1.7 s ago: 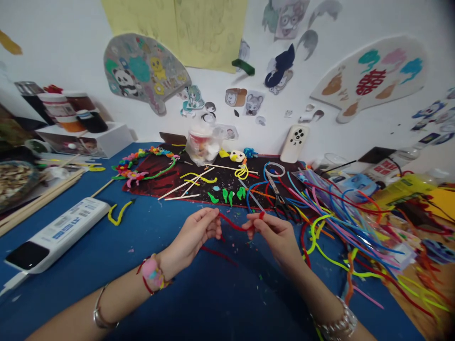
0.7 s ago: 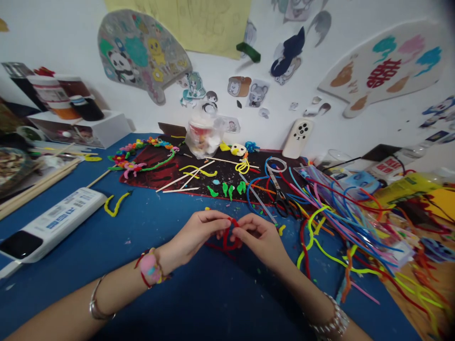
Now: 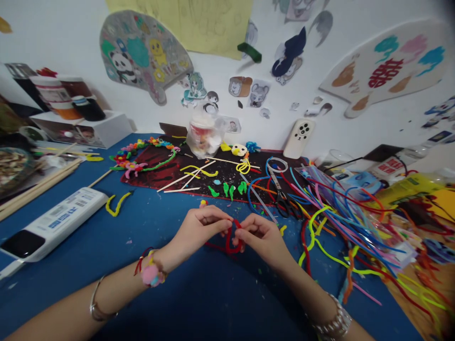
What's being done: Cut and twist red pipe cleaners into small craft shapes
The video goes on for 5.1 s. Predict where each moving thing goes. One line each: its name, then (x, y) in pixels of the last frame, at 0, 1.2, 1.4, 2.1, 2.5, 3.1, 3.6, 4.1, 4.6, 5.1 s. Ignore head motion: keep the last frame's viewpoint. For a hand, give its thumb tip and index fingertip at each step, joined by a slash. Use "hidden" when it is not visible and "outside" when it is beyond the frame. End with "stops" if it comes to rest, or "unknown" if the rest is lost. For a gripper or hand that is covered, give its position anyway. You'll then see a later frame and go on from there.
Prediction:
red pipe cleaner: (228, 245) (229, 243) (226, 228) (231, 220) (232, 219) (232, 219) (233, 219) (231, 221) (231, 223) (236, 228)
left hand: (231, 224)/(232, 223) (230, 219)/(228, 223) (224, 210)/(222, 216) (221, 208)/(222, 213) (221, 208)/(222, 214) (225, 212)/(222, 217) (222, 224)/(220, 223) (222, 227)/(224, 216) (220, 226)/(214, 227) (231, 229)/(224, 251)
right hand: (236, 231)/(241, 232) (235, 233)/(235, 227) (231, 243)/(230, 238) (243, 237)/(235, 237) (244, 233)/(238, 232) (249, 231)/(246, 233) (252, 226)/(248, 230) (248, 228)/(243, 231) (248, 229)/(246, 236) (245, 220)/(241, 226)

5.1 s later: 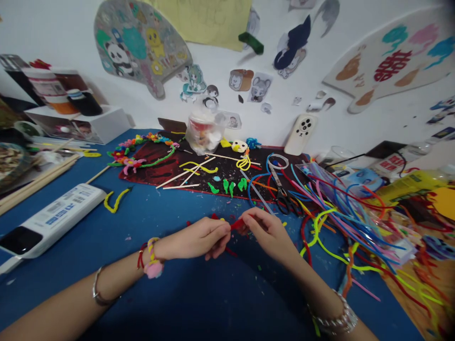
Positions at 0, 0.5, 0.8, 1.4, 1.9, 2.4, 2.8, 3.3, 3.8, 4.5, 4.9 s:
red pipe cleaner: (236, 224) (236, 229) (238, 230) (243, 233) (233, 243) (239, 230) (240, 229) (239, 227) (243, 229) (247, 227) (245, 226)
left hand: (230, 226)/(223, 248) (235, 231)/(234, 244) (237, 232)/(241, 244) (239, 241)/(223, 258) (235, 229)/(246, 251) (238, 229)/(223, 250) (238, 226)/(237, 240) (238, 233)/(235, 247) (239, 237)/(230, 259) (241, 234)/(228, 255) (240, 227)/(237, 252)
right hand: (245, 217)/(241, 223) (242, 223)/(241, 233) (245, 224)/(242, 227) (250, 217)/(250, 231) (244, 226)/(245, 237) (242, 223)/(245, 239) (243, 219)/(250, 236) (246, 216)/(248, 228) (251, 214)/(252, 228) (255, 214)/(257, 229) (254, 215)/(253, 225)

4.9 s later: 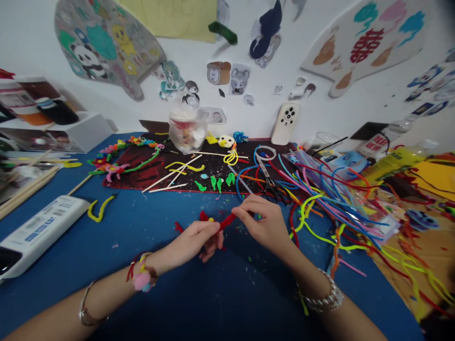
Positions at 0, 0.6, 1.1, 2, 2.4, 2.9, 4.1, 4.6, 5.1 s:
red pipe cleaner: (227, 222) (218, 229) (223, 222) (212, 212) (216, 220) (221, 219) (225, 217) (223, 220) (223, 220)
left hand: (222, 222)/(221, 248) (217, 222)/(223, 240) (219, 227)/(227, 233) (217, 216)/(216, 227) (219, 222)/(217, 234) (222, 229)/(221, 241) (217, 226)/(220, 241) (218, 222)/(215, 235) (216, 220)/(216, 236)
right hand: (234, 210)/(234, 219) (226, 219)/(225, 229) (231, 210)/(234, 221) (221, 225)/(222, 238) (223, 220)/(220, 224) (220, 220)/(219, 220) (226, 211)/(225, 213) stops

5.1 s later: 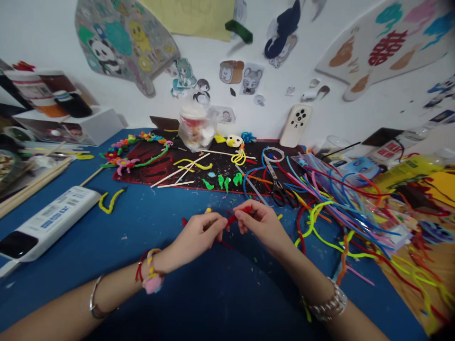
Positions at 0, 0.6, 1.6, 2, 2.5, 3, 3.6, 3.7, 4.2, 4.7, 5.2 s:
red pipe cleaner: (232, 219) (235, 213) (236, 217) (233, 220) (234, 222) (233, 216) (230, 215) (230, 214) (229, 219) (228, 221) (222, 219)
left hand: (225, 218)/(225, 234) (228, 227)/(223, 246) (228, 226)/(228, 239) (229, 227)/(230, 241) (229, 228)/(229, 241) (229, 225)/(231, 237) (229, 223)/(230, 228) (229, 223)/(229, 229) (232, 228)/(229, 234) (229, 228)/(228, 232) (219, 220)/(224, 225)
right hand: (236, 212)/(235, 213) (230, 221)/(228, 220) (231, 220)/(231, 218) (235, 217)/(232, 216) (238, 221)/(236, 218) (237, 214)/(231, 213) (230, 218)/(227, 215) (230, 218)/(228, 215) (227, 224)/(227, 221) (257, 198)/(260, 182) (279, 198)/(288, 198)

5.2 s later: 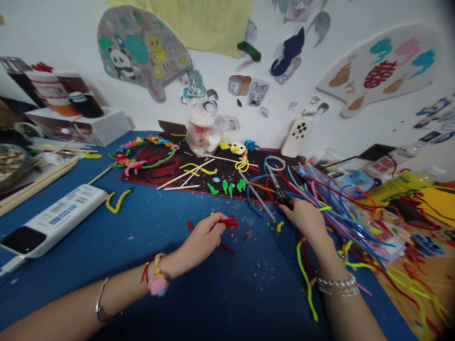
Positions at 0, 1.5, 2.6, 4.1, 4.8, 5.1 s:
red pipe cleaner: (229, 223) (211, 199) (213, 202) (212, 218) (215, 233) (216, 237)
black-handled scissors: (279, 192) (228, 211) (229, 222) (250, 193) stops
left hand: (226, 223)/(230, 229) (209, 204)/(208, 217) (210, 203)/(202, 221) (223, 218)/(211, 229) (230, 231)/(236, 225) (230, 233)/(238, 225)
right hand: (281, 205)/(290, 206) (233, 236)/(243, 230) (238, 253)/(244, 246) (258, 210)/(230, 226) (263, 210)/(229, 232) (263, 212)/(229, 232)

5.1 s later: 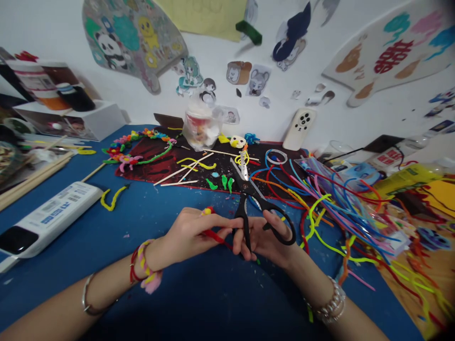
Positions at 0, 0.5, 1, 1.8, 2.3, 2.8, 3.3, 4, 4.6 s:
red pipe cleaner: (213, 236) (217, 246) (217, 254) (219, 250) (218, 216) (229, 216) (235, 226) (235, 227) (237, 217)
black-handled scissors: (248, 189) (245, 189) (249, 187) (251, 188) (263, 187) (282, 185) (284, 190) stops
left hand: (228, 232)/(237, 223) (221, 242)/(234, 224) (215, 232)/(230, 230) (216, 233)/(231, 228) (228, 221)/(227, 216) (231, 218)/(237, 227) (237, 231)/(238, 240) (237, 230)/(240, 240) (234, 223)/(236, 236)
right hand: (263, 209)/(228, 230) (262, 209)/(228, 232) (263, 202)/(230, 225) (264, 207)/(229, 225) (255, 201)/(248, 205) (282, 192)/(282, 187) (241, 217)/(240, 220) (252, 206)/(249, 207) (242, 218)/(240, 213)

